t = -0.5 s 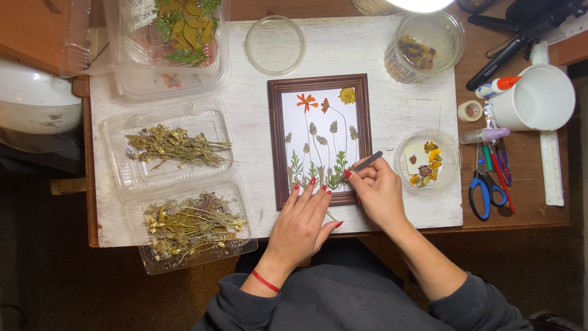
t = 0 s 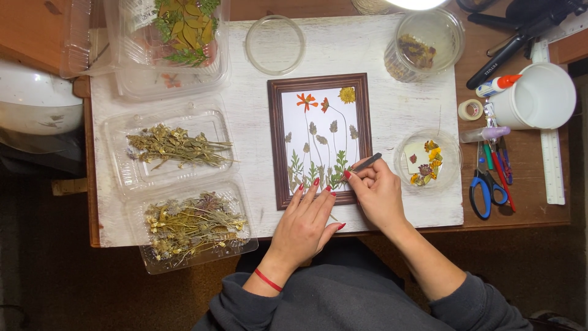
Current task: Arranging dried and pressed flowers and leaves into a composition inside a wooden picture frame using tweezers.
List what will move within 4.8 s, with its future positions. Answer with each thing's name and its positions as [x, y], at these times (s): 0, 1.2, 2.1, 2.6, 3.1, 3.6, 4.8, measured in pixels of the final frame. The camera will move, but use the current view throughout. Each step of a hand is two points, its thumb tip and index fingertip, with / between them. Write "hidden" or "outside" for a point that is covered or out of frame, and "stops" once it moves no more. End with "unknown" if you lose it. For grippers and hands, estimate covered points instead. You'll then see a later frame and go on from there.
grey metal tweezers: [365, 165] [364, 141] [372, 132] [400, 133] [389, 134] [390, 133] [377, 131]
small green pressed leaf sprig: [341, 162] [341, 160] [340, 153] [361, 149] [352, 152] [351, 151] [342, 152]
left hand: [341, 225]/[331, 194] [349, 232]/[331, 189] [349, 234]/[333, 192] [352, 198]/[336, 140] [346, 196]/[329, 139] [342, 192]/[329, 136] [333, 186]/[325, 133]
right hand: [350, 174]/[355, 169] [349, 153]/[355, 146] [359, 140]/[366, 135] [385, 140]/[393, 135] [375, 142]/[382, 136] [374, 140]/[381, 135] [363, 141]/[369, 134]

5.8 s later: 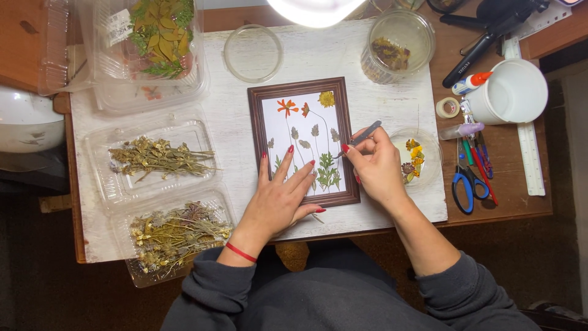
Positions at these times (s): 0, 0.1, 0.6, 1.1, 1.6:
grey metal tweezers: [360, 138] [361, 137] [361, 137] [356, 139] [338, 136]
left hand: [321, 212]/[311, 175] [319, 206]/[310, 171] [316, 201]/[310, 168] [312, 201]/[309, 169] [322, 236]/[315, 200]
right hand: [347, 149]/[355, 140] [348, 148]/[357, 139] [349, 148]/[357, 138] [345, 150]/[352, 142] [329, 150]/[335, 141]

